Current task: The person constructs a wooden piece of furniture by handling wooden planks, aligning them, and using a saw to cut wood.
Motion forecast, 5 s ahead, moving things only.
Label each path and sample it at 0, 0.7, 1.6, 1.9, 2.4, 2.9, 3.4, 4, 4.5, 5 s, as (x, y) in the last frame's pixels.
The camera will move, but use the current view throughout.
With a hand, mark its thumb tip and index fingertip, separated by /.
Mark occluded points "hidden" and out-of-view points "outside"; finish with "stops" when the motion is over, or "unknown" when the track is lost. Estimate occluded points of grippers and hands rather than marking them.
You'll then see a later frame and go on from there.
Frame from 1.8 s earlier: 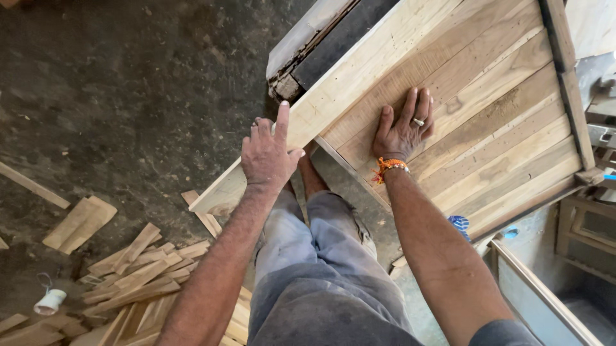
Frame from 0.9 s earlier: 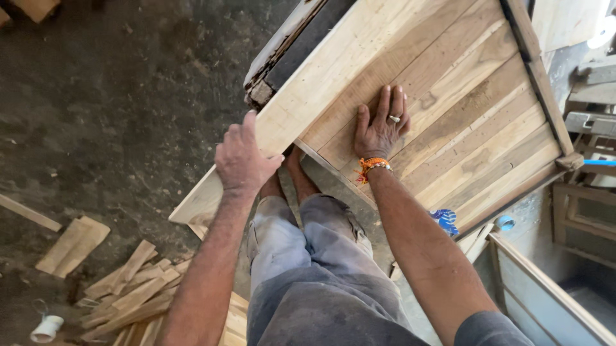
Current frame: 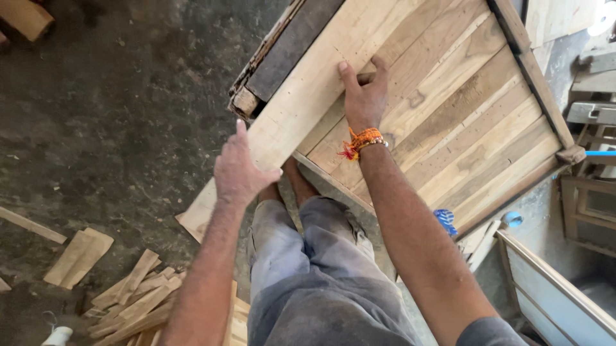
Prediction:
long pale wooden plank: (306, 96) (308, 94) (310, 94) (309, 95) (310, 86) (309, 89) (306, 98) (312, 101) (325, 107) (312, 104)
left hand: (278, 172)/(238, 119) (283, 168)/(245, 121) (287, 166)/(249, 120) (287, 155)/(250, 116) (256, 90)/(259, 108) (206, 138)/(207, 136) (224, 158)/(218, 151) (278, 127)/(272, 124) (288, 139)/(283, 133) (277, 127)/(269, 121)
right hand: (340, 59)/(374, 50) (347, 56)/(379, 48) (335, 49)/outside (331, 42)/outside (326, 38)/outside (326, 37)/outside (334, 37)/outside (343, 39)/outside (355, 45)/outside (353, 37)/outside

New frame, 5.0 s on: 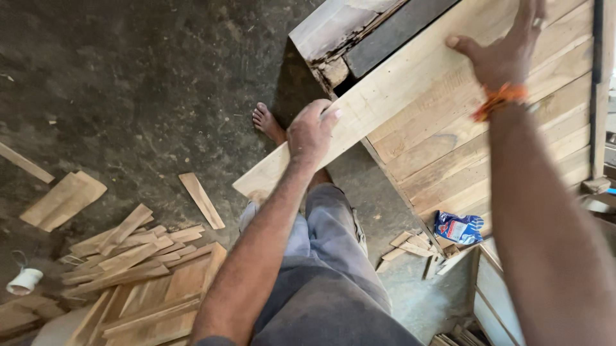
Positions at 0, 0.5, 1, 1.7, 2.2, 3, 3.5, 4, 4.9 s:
long pale wooden plank: (383, 94) (285, 64) (291, 85) (306, 194) (285, 218) (374, 142) (372, 132) (363, 138) (356, 142)
left hand: (339, 110)/(330, 102) (209, 110)/(204, 99) (202, 157)/(196, 149) (260, 197)/(243, 181) (250, 224)/(228, 204) (317, 170)/(298, 146) (290, 171)/(277, 156) (283, 174)/(273, 163) (286, 171)/(275, 161)
right hand: (447, 34)/outside (362, 105)/(412, 73) (368, 113)/(373, 89) (402, 197)/(399, 190) (385, 211)/(380, 200) (357, 263)/(367, 252) (350, 266)/(357, 253) (360, 261)/(369, 246) (360, 262)/(368, 249)

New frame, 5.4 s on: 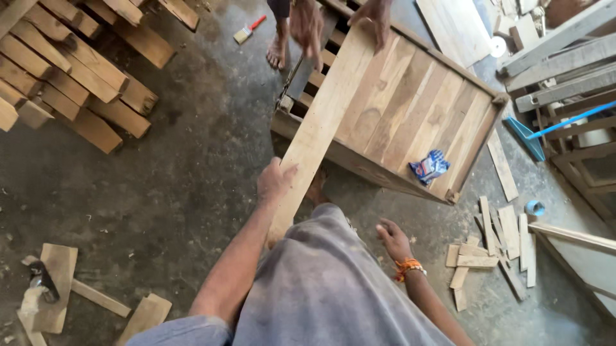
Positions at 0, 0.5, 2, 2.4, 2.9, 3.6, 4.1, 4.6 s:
long pale wooden plank: (320, 125) (280, 206) (325, 95) (324, 91) (321, 103) (318, 97) (320, 95) (317, 103)
left hand: (299, 167)/(283, 166) (228, 269)/(210, 264) (297, 153)/(285, 156) (299, 143)/(290, 150) (300, 135)/(291, 137) (294, 131)/(288, 134) (296, 126)/(289, 131) (300, 119)/(294, 123)
right hand: (375, 223)/(379, 214) (335, 126)/(332, 117) (346, 60)/(362, 44) (348, 54)/(363, 40) (342, 49)/(364, 34) (338, 47)/(360, 33) (339, 50)/(362, 35) (344, 57)/(360, 53)

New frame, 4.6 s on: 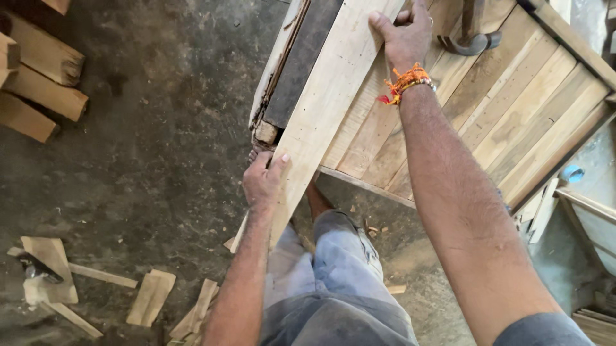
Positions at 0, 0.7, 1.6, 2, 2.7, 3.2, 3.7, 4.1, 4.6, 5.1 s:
long pale wooden plank: (318, 108) (322, 106) (316, 128) (312, 125) (318, 109) (303, 125) (319, 108) stops
right hand: (368, 10)/outside (368, 14)/outside (378, 12)/(395, 17) (352, 44)/(379, 17) (311, 133)/(344, 96) (311, 132)/(336, 108) (312, 132)/(345, 95) stops

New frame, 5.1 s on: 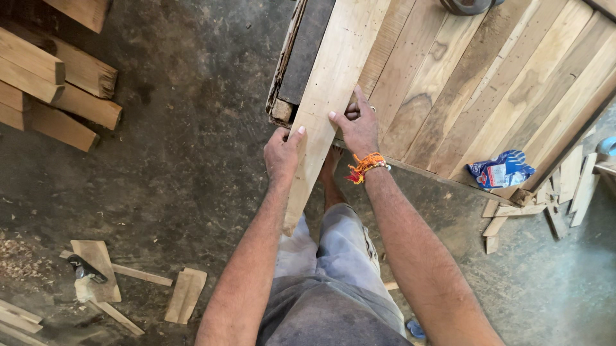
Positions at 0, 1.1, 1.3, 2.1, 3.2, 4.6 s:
right hand: (324, 109)/(355, 71) (328, 91)/(351, 67) (329, 93)/(351, 69) (328, 96)/(351, 73) (329, 95)/(352, 73) (323, 94)/(346, 74)

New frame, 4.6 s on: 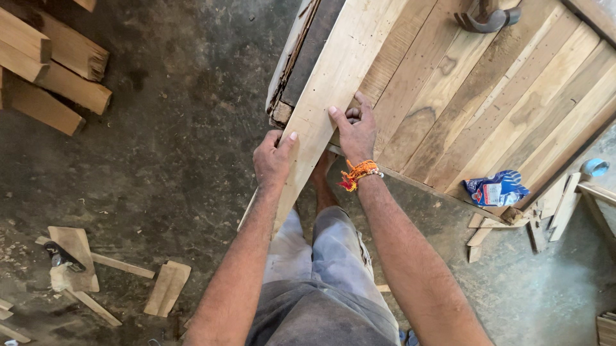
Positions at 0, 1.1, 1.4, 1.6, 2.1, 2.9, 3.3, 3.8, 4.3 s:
long pale wooden plank: (329, 86) (322, 89) (321, 89) (322, 89) (347, 87) (333, 83) (332, 82) (326, 103) (322, 110)
left hand: (296, 129)/(287, 132) (292, 137)/(285, 137) (291, 134)/(286, 133) (290, 136)/(283, 131) (314, 137)/(305, 134) (298, 124)/(292, 126) (299, 123)/(292, 125) (300, 118)/(290, 121) (300, 115)/(288, 117)
right hand: (328, 101)/(353, 81) (322, 107)/(348, 85) (322, 104)/(345, 85) (322, 106)/(342, 91) (344, 104)/(360, 93) (333, 93)/(358, 69) (333, 92)/(369, 54) (327, 96)/(365, 29) (324, 96)/(333, 24)

